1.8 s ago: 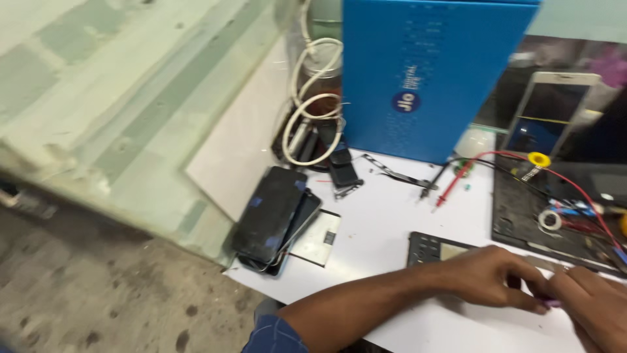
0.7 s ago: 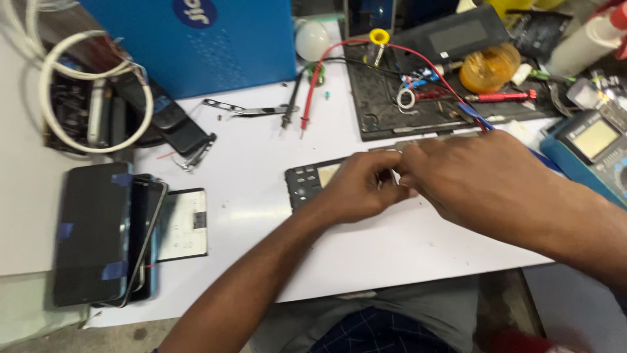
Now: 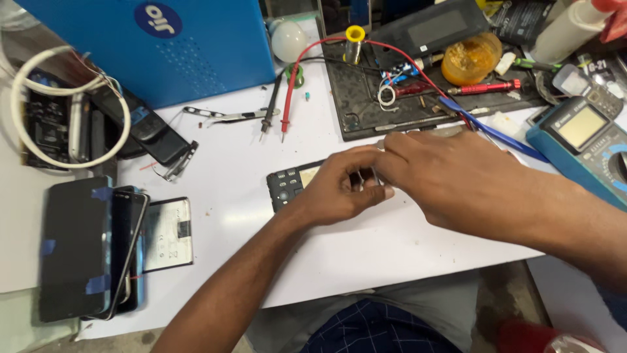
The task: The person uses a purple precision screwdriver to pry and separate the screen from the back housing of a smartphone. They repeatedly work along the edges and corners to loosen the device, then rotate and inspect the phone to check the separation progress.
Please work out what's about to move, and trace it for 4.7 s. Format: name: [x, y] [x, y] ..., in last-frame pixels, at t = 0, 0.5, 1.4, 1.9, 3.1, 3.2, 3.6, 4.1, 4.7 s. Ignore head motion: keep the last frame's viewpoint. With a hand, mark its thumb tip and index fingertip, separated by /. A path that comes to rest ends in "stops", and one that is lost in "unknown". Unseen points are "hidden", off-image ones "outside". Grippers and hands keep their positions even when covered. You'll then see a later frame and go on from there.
black smartphone with open back: [322, 186] [315, 179] [308, 190] [311, 189] [314, 190] stops
purple precision screwdriver: [379, 178] [379, 185] [376, 185] [365, 147] [433, 167] [435, 168] [432, 173] stops
left hand: [386, 195]/[390, 179] [379, 196]/[382, 175] [379, 200]/[381, 179] [368, 171]/[375, 163] [363, 195]/[372, 162] [361, 203]/[372, 167] [351, 207]/[370, 174] stops
right hand: [423, 191]/[391, 168] [408, 187]/[394, 162] [412, 187]/[380, 168] [389, 170]/[385, 132] [443, 154]/[445, 158] [450, 157]/[447, 162] [448, 160]/[443, 167] [447, 164]/[441, 168] [449, 165]/[442, 170]

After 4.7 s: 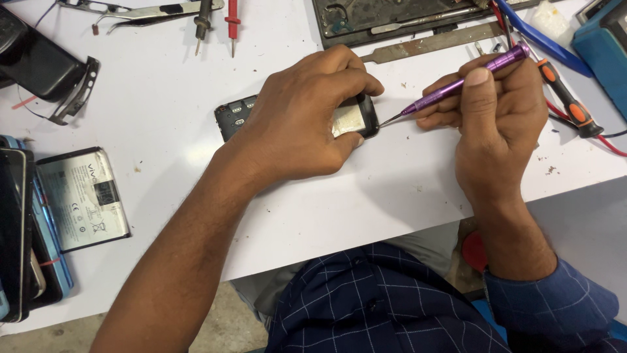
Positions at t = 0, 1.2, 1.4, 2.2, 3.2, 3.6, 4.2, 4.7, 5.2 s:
black smartphone with open back: [298, 123] [297, 117] [298, 117] [300, 115] [301, 125] [282, 148] [287, 149] [268, 151] [280, 167]
purple precision screwdriver: [456, 87] [415, 107] [418, 98] [459, 80] [449, 107] [455, 110] [458, 112] [462, 111] [464, 114]
left hand: [346, 138]/[370, 95] [400, 132]/[390, 111] [397, 137]/[388, 111] [362, 124]/[386, 88] [316, 144]/[299, 106] [277, 160]/[292, 145] [275, 162]/[294, 146] [266, 162]/[281, 149] [285, 189]/[293, 173]
right hand: [485, 69]/[470, 77] [398, 113]/[425, 76] [415, 101]/[423, 86] [478, 79]/[477, 66] [457, 102]/[457, 98] [465, 103]/[464, 104] [466, 104]/[463, 108] [468, 107]/[465, 105] [468, 111]/[466, 107]

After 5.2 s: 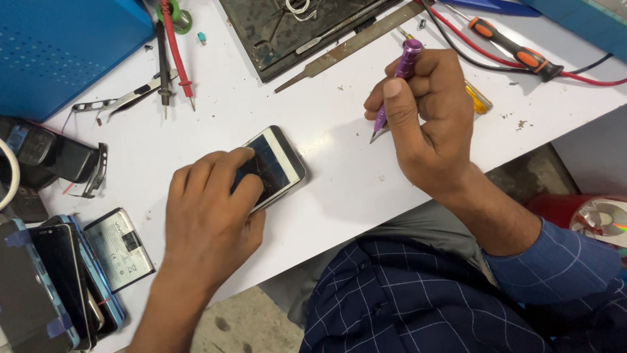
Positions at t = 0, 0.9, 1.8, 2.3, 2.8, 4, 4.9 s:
black smartphone with open back: [240, 186] [238, 186] [216, 194] [250, 165] [266, 152] [286, 117] [283, 116]
purple precision screwdriver: [394, 90] [394, 93] [280, 70] hidden hidden [328, 87] [319, 96]
left hand: [252, 204]/[252, 188] [257, 218]/[254, 146] [211, 202]/[214, 168] [262, 186]/[228, 118] [288, 183]/[250, 103] [311, 156]/[265, 74] [308, 151]/[276, 86]
right hand: [393, 86]/[398, 81] [392, 89]/[400, 87] [275, 78]/[283, 67] unknown

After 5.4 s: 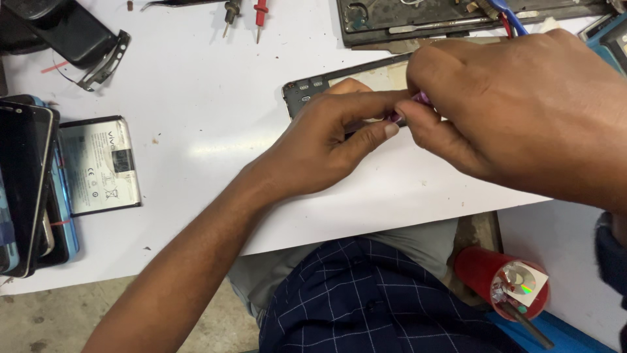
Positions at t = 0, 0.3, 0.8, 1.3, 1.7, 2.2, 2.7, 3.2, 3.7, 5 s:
purple precision screwdriver: [411, 104] [410, 103] [398, 110] [391, 114] [392, 115] [390, 119] [388, 121] [391, 112] [394, 105] [396, 111]
left hand: [395, 132]/[408, 106] [402, 125]/[403, 112] [393, 132]/[404, 107] [399, 128]/[392, 119] [392, 130]/[396, 114] [401, 134]/[401, 109] [393, 128]/[399, 118] [390, 126]/[400, 107] [392, 124]/[382, 115] [394, 127]/[390, 116]
right hand: [422, 117]/[450, 95] [418, 107]/[451, 82] [412, 108]/[431, 85] [413, 113]/[418, 93] [412, 111]/[423, 89] [404, 121]/[426, 86] [445, 112]/[399, 93] [408, 108]/[415, 82] [400, 126]/[417, 87] [416, 118]/[410, 88]

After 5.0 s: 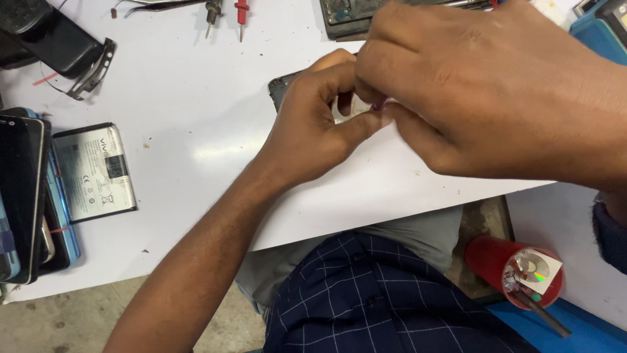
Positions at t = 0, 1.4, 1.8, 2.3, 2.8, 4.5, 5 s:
black smartphone with open back: [343, 96] [343, 95] [343, 91] [340, 107] [317, 87] [200, 13] [303, 77]
purple precision screwdriver: [382, 102] [475, 74] [475, 77] [473, 78] [482, 66] [330, 85] hidden
left hand: [383, 118]/[378, 108] [351, 134]/[312, 76] [332, 111]/[329, 90] [300, 129]/[321, 115] [307, 99]/[287, 97] [198, 45]/[180, 46] [291, 96]/[274, 72]
right hand: [401, 108]/[393, 78] [499, 91]/[503, 92] [497, 93]/[497, 102] [499, 93]/[496, 103] [489, 106]/[481, 85] [342, 84]/[346, 73] unknown

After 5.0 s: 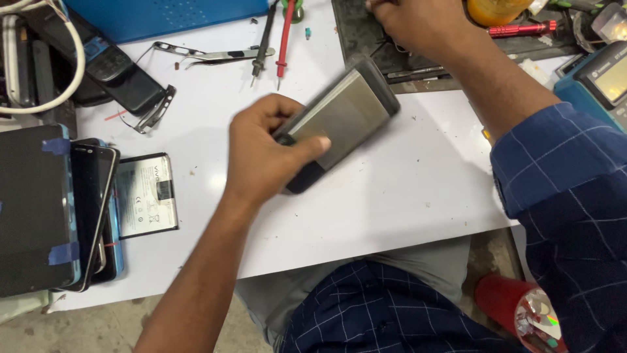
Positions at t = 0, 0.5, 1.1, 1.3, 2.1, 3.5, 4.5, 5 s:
black smartphone with open back: [333, 124] [357, 149] [383, 144] [382, 145] [382, 143] [377, 144] [373, 146] [367, 149]
purple precision screwdriver: hidden hidden [470, 118] [432, 158] [408, 156] [374, 170] [372, 172] hidden
left hand: [322, 139]/[308, 119] [356, 183]/[343, 123] [362, 207]/[347, 116] [350, 204]/[343, 118] [355, 199]/[343, 113] [353, 191]/[345, 112] [365, 183]/[375, 164] [377, 168]/[371, 164]

